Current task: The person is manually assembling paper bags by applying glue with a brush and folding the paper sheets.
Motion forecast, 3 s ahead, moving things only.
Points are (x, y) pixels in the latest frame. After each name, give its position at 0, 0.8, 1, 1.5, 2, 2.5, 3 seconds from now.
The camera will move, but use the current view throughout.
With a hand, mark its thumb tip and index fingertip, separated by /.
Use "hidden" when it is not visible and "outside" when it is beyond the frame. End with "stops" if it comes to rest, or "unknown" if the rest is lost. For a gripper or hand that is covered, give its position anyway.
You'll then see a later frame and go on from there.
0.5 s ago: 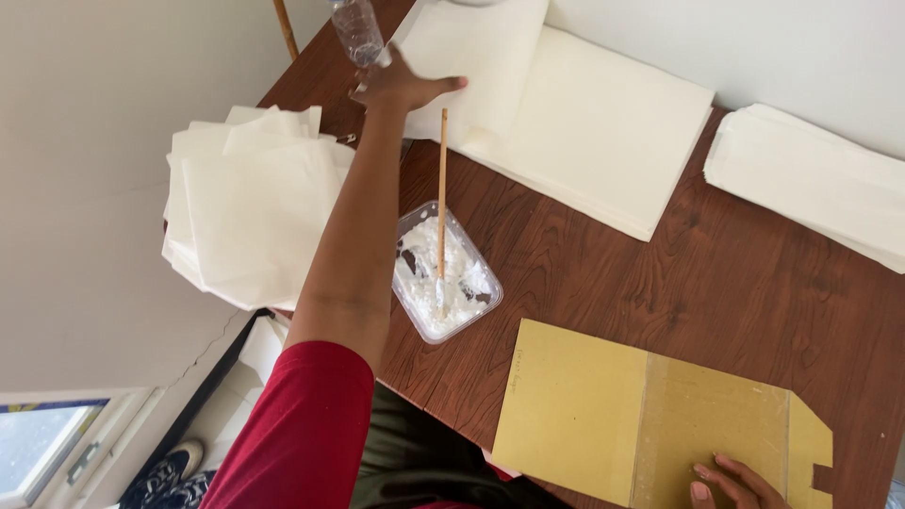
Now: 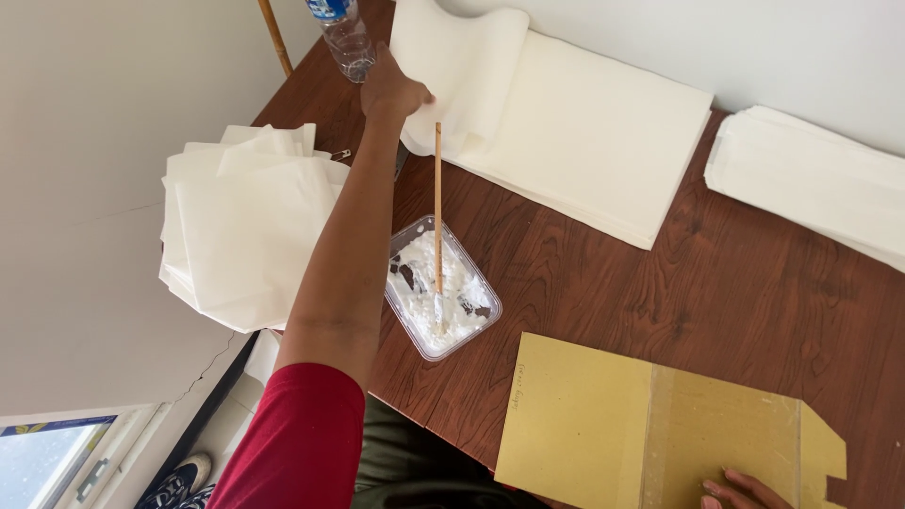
thin white paper sheet: (455, 73) (620, 107) (621, 98) (634, 101) (639, 115) (638, 121) (594, 77)
left hand: (429, 102)/(374, 43) (647, 167)/(650, 81) (637, 194)/(660, 122) (613, 197)/(639, 153) (629, 223)/(646, 162) (639, 179)/(647, 179) (520, 54)/(527, 59)
right hand: outside/(725, 469) (710, 494)/(713, 486) (709, 499)/(709, 488) (693, 486)/(693, 476) (710, 488)/(708, 481) (716, 499)/(713, 496) outside

